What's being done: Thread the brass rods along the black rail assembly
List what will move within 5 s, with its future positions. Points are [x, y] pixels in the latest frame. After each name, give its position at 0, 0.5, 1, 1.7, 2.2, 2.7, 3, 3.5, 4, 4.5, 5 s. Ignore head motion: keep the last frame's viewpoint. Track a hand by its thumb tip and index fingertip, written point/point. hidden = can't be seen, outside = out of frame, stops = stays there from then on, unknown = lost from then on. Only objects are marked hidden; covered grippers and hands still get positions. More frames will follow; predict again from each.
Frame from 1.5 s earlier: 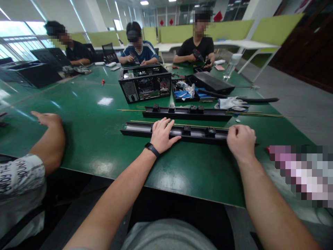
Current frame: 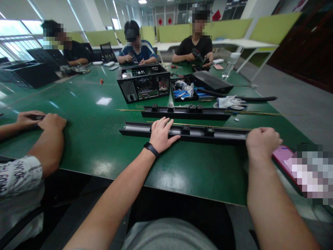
thin brass rod: [212, 127] [220, 128] [221, 128] [221, 128] [220, 128] [197, 125] [184, 124] [183, 124] [196, 125] [206, 126] [214, 127]
right hand: [257, 131]/[253, 131] [264, 134]/[263, 132] [266, 135]/[266, 132] [265, 134]/[265, 131] [264, 134]/[264, 133] [236, 127]/[232, 129] [219, 127]/[217, 129] [217, 127]/[215, 128] [234, 128]/[233, 130] [244, 128]/[241, 130] [260, 130]/[259, 131]

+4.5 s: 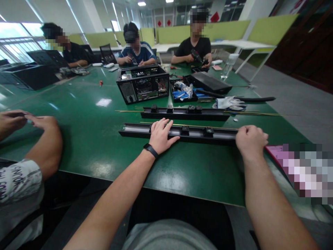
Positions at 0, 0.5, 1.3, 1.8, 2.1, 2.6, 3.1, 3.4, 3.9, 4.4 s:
thin brass rod: [205, 126] [213, 127] [221, 128] [215, 128] [215, 128] [200, 126] [183, 125] [183, 126] [189, 126] [207, 127]
right hand: [243, 128]/[240, 130] [259, 130]/[258, 131] [267, 132]/[265, 133] [258, 129]/[254, 131] [258, 130]/[253, 131] [238, 125]/[234, 128] [218, 127]/[215, 127] [217, 127]/[215, 130] [226, 128]/[225, 130] [248, 129]/[245, 130]

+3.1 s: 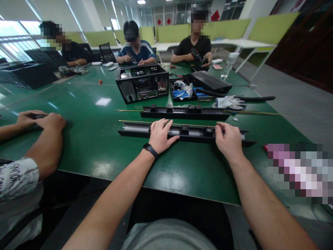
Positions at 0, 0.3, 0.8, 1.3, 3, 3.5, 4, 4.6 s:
thin brass rod: [182, 125] [182, 125] [188, 126] [206, 126] hidden [212, 127] [200, 126] [182, 125]
right hand: [217, 127]/[214, 126] [216, 127]/[213, 130] [225, 128]/[224, 130] [247, 129]/[243, 129] unknown

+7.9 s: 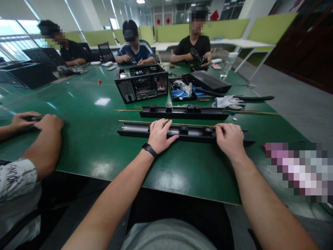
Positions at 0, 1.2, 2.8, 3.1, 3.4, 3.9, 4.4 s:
thin brass rod: [183, 125] [185, 125] [219, 128] [213, 127] [202, 126] [180, 125] [179, 124]
right hand: [218, 128]/[216, 129] [220, 127]/[219, 129] [264, 132]/[262, 132] [258, 130]/[253, 130] [241, 125]/[238, 129] [214, 126]/[212, 128] [212, 127]/[211, 129]

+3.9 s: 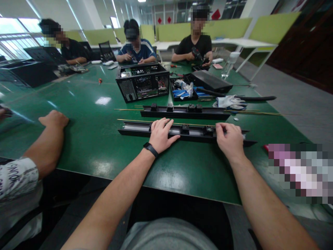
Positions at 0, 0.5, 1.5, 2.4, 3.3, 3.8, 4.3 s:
thin brass rod: [182, 124] [181, 124] [206, 126] [218, 127] [187, 124] stops
right hand: [217, 126]/[215, 128] [215, 127]/[214, 129] [249, 129]/[245, 128] [263, 133]/[262, 131] [223, 127]/[220, 128] [219, 126]/[218, 129] [219, 127]/[218, 130]

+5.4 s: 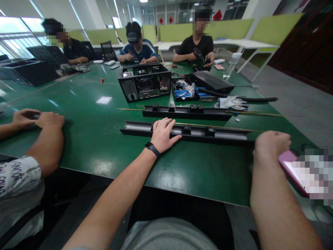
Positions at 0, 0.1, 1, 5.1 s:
thin brass rod: [225, 128] [226, 128] [217, 127] [212, 126]
right hand: [272, 137]/[270, 133] [276, 138]/[273, 134] [265, 132]/[263, 131] [254, 129]/[252, 129]

